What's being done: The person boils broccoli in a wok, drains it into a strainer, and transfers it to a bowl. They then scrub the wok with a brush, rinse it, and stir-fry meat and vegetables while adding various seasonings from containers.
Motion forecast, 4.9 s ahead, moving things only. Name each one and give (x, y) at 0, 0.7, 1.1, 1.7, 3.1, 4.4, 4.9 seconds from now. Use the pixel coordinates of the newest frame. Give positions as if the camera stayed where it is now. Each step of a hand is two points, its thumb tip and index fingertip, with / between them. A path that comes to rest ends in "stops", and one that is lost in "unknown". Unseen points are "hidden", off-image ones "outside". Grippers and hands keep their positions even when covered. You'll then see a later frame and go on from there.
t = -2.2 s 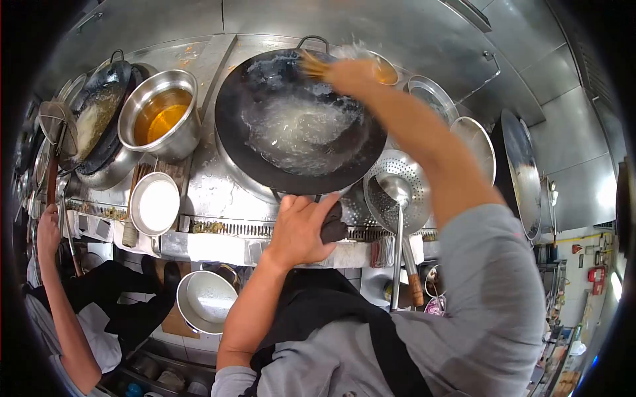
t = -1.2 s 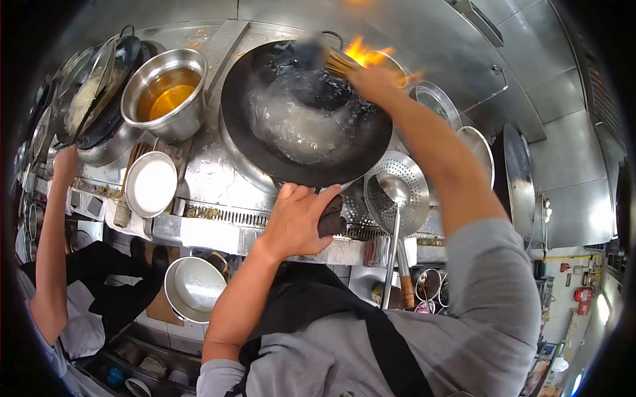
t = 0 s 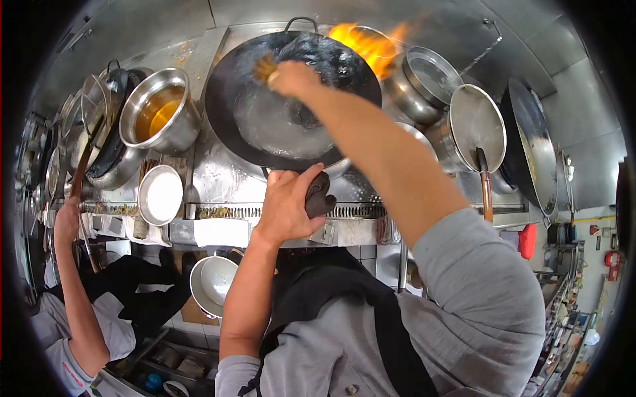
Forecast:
black wok: (292, 100) (296, 101) (296, 101) (313, 105) (293, 88) (306, 106) (309, 95)
bamboo wok brush: (268, 71) (451, 94) (358, 230) (375, 212) (376, 195) (377, 234) (270, 152)
dark folded cloth: (318, 197) (291, 224) (267, 226) (298, 187) (253, 205) (280, 206) (307, 200)
left hand: (318, 214)/(320, 166) (303, 238)/(298, 205) (255, 210)/(275, 212) (298, 165)/(302, 166) (264, 196)/(248, 179) (280, 187)/(282, 184) (293, 195)/(299, 181)
right hand: (278, 78)/(283, 74) (454, 130)/(465, 115) (361, 254)/(371, 234) (371, 254)/(385, 230) (382, 237)/(388, 200) (375, 264)/(386, 239) (319, 257)/(349, 168)

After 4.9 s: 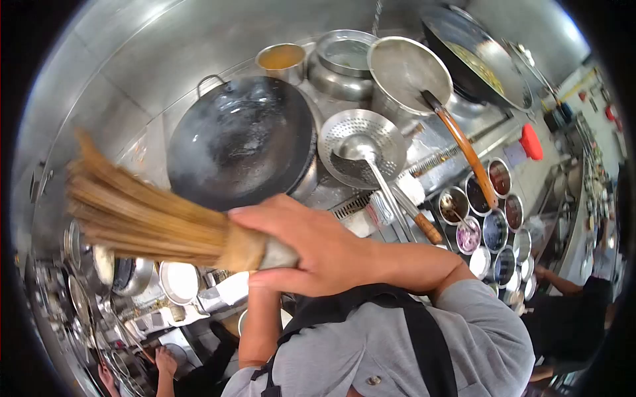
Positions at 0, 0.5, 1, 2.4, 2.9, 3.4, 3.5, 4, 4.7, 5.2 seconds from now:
black wok: (240, 144) (227, 149) (228, 149) (212, 188) stops
bamboo wok brush: (189, 226) (235, 76) (241, 67) (208, 254) (217, 270) (323, 217) (279, 239) (312, 222) (223, 258) (225, 257)
dark folded cloth: (279, 228) (298, 211) (288, 214) (266, 315) (257, 345) (234, 314) (233, 304) (238, 294) (228, 327) (252, 295)
left hand: (264, 231)/(264, 217) (305, 226)/(280, 189) (298, 227)/(274, 190) (279, 319)/(255, 300) (264, 345)/(246, 332) (241, 317)/(225, 301) (241, 307)/(224, 292) (246, 295)/(230, 283) (217, 332)/(224, 308) (240, 293)/(250, 280)
right hand: (265, 276)/(245, 205) (241, 92)/(251, 88) (255, 84)/(259, 77) (202, 250)/(202, 244) (214, 271)/(213, 265) (332, 222)/(317, 215) (290, 248)/(274, 238) (326, 233)/(317, 218) (231, 287)/(224, 267) (340, 303)/(331, 299)

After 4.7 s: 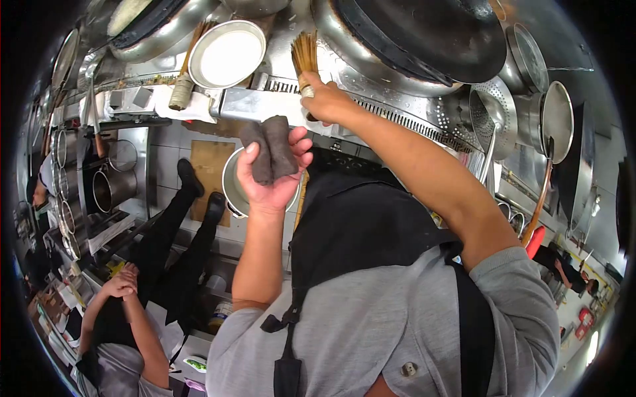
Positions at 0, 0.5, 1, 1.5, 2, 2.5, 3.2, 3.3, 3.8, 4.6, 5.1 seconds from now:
black wok: (427, 30) (427, 30) (452, 15) (435, 14) (426, 12) (435, 12) (429, 9) (429, 9) (430, 3) outside (428, 4)
dark folded cloth: (270, 149) (338, 130) (410, 77) (380, 98) (372, 95) (401, 70) (406, 76) (407, 76) (402, 82) (413, 89) (413, 73)
steel ladle with wooden grip: (489, 159) (489, 159) (491, 164) (495, 160) (504, 123) (492, 97) (473, 82) (469, 87) (484, 32) outside (498, 54)
left hand: (247, 147)/(283, 121) (355, 118)/(368, 114) (448, 61)/(447, 76) (413, 96)/(408, 93) (397, 91)/(393, 84) (423, 58)/(421, 63) (426, 65)/(424, 68) (426, 64)/(424, 67) (418, 74)/(416, 73) (424, 58)/(423, 56) (433, 61)/(431, 64)
right hand: (301, 104)/(304, 78) (440, 220)/(424, 207) (474, 262)/(480, 245) (479, 231)/(482, 215) (493, 211)/(503, 190) (506, 186)/(514, 159) (492, 157)/(499, 129) (493, 153)/(498, 126) (496, 148)/(504, 94) (374, 10)/outside (516, 146)/(518, 112)

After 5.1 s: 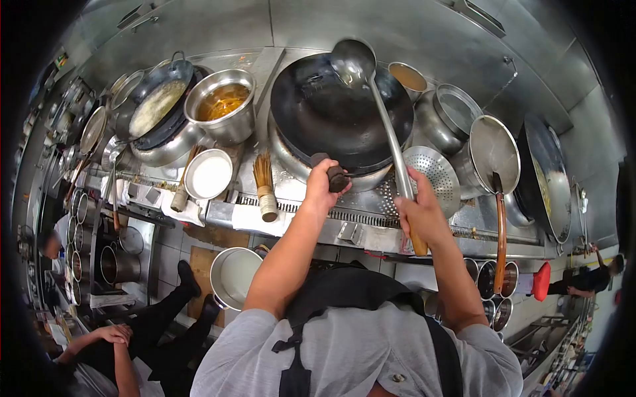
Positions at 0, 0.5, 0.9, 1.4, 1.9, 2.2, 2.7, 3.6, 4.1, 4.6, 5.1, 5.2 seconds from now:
dark folded cloth: (332, 174) (328, 218) (337, 231) (329, 229) stops
steel ladle with wooden grip: (388, 129) (375, 161) (386, 176) (382, 186) stops
handful of scallion pieces: hidden hidden hidden hidden hidden hidden hidden hidden (426, 333) (331, 158) hidden hidden
left hand: (334, 160)/(337, 163) (341, 222)/(331, 201) (359, 251)/(359, 227) (401, 287)/(404, 273) (366, 280)/(373, 264) (332, 294)/(338, 280) (332, 296)/(334, 283) (458, 305)/(457, 301) (434, 325)/(434, 335) (353, 173)/(333, 167) (353, 338)/(340, 323) (341, 360)/(330, 347)
right hand: (395, 196)/(400, 168) (412, 229)/(414, 199) (437, 243)/(444, 216) (448, 304)/(451, 286) (438, 332)/(437, 323) (412, 363)/(413, 359) outside outside (442, 357)/(444, 350) (429, 363)/(429, 356) (404, 359)/(400, 351) (386, 353)/(381, 346)

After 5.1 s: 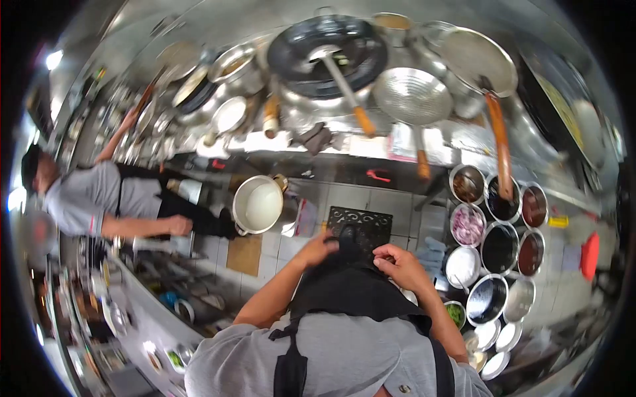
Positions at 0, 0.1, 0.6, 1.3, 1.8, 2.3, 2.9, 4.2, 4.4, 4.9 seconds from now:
steel ladle with wooden grip: (341, 83) (341, 83) (341, 83) (341, 83) (335, 100) (360, 69) (353, 77) (340, 99) (330, 101) (268, 223)
small steel bowl: (185, 355) (185, 355) (185, 355) (178, 307) (231, 211) (283, 56) (297, 37) (186, 336) (195, 356) (189, 360)
left hand: (335, 242)/(327, 228) (324, 271)/(319, 259) (219, 312)/(224, 310) (187, 320)/(190, 321) (225, 231)/(227, 231) (272, 60)/(267, 65) (297, 41)/(293, 44) (192, 337)/(196, 333) (196, 350)/(198, 345) (232, 279)/(236, 277)
right hand: (376, 261)/(375, 252) (360, 255)/(358, 248) (396, 260)/(396, 259) (268, 207)/(265, 194) (349, 165)/(354, 152) (377, 151)/(381, 135) (373, 142)/(381, 124) (357, 158)/(357, 147) (342, 186)/(343, 169) (293, 263)/(298, 248)

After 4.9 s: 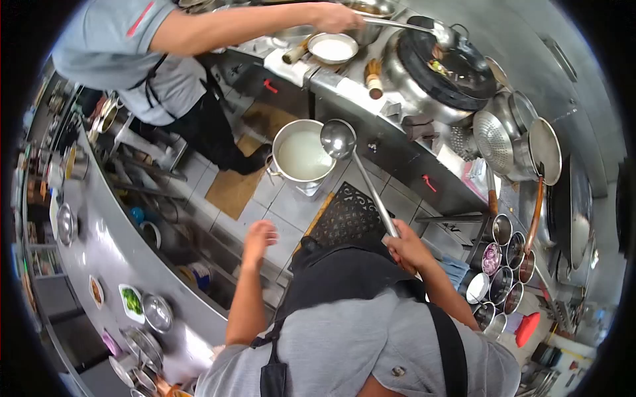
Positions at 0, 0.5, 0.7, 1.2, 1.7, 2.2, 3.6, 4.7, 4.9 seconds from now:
steel ladle with wooden grip: (369, 186) (332, 175) (338, 177) (405, 157) (529, 123) (523, 124) (511, 302) (536, 265) (545, 172)
left hand: (266, 226)/(267, 225) (288, 293)/(288, 297) (290, 300)/(291, 302) (299, 270)/(299, 268) (335, 238)/(334, 239) (417, 191)/(414, 187) (431, 204)/(442, 188) stops
right hand: (385, 239)/(385, 224) (342, 196)/(344, 192) (350, 200)/(355, 198) (405, 191)/(393, 187) (505, 159)/(497, 145) (505, 187)/(510, 178) (474, 307)/(471, 311) (500, 290)/(499, 293) (527, 224)/(523, 219)

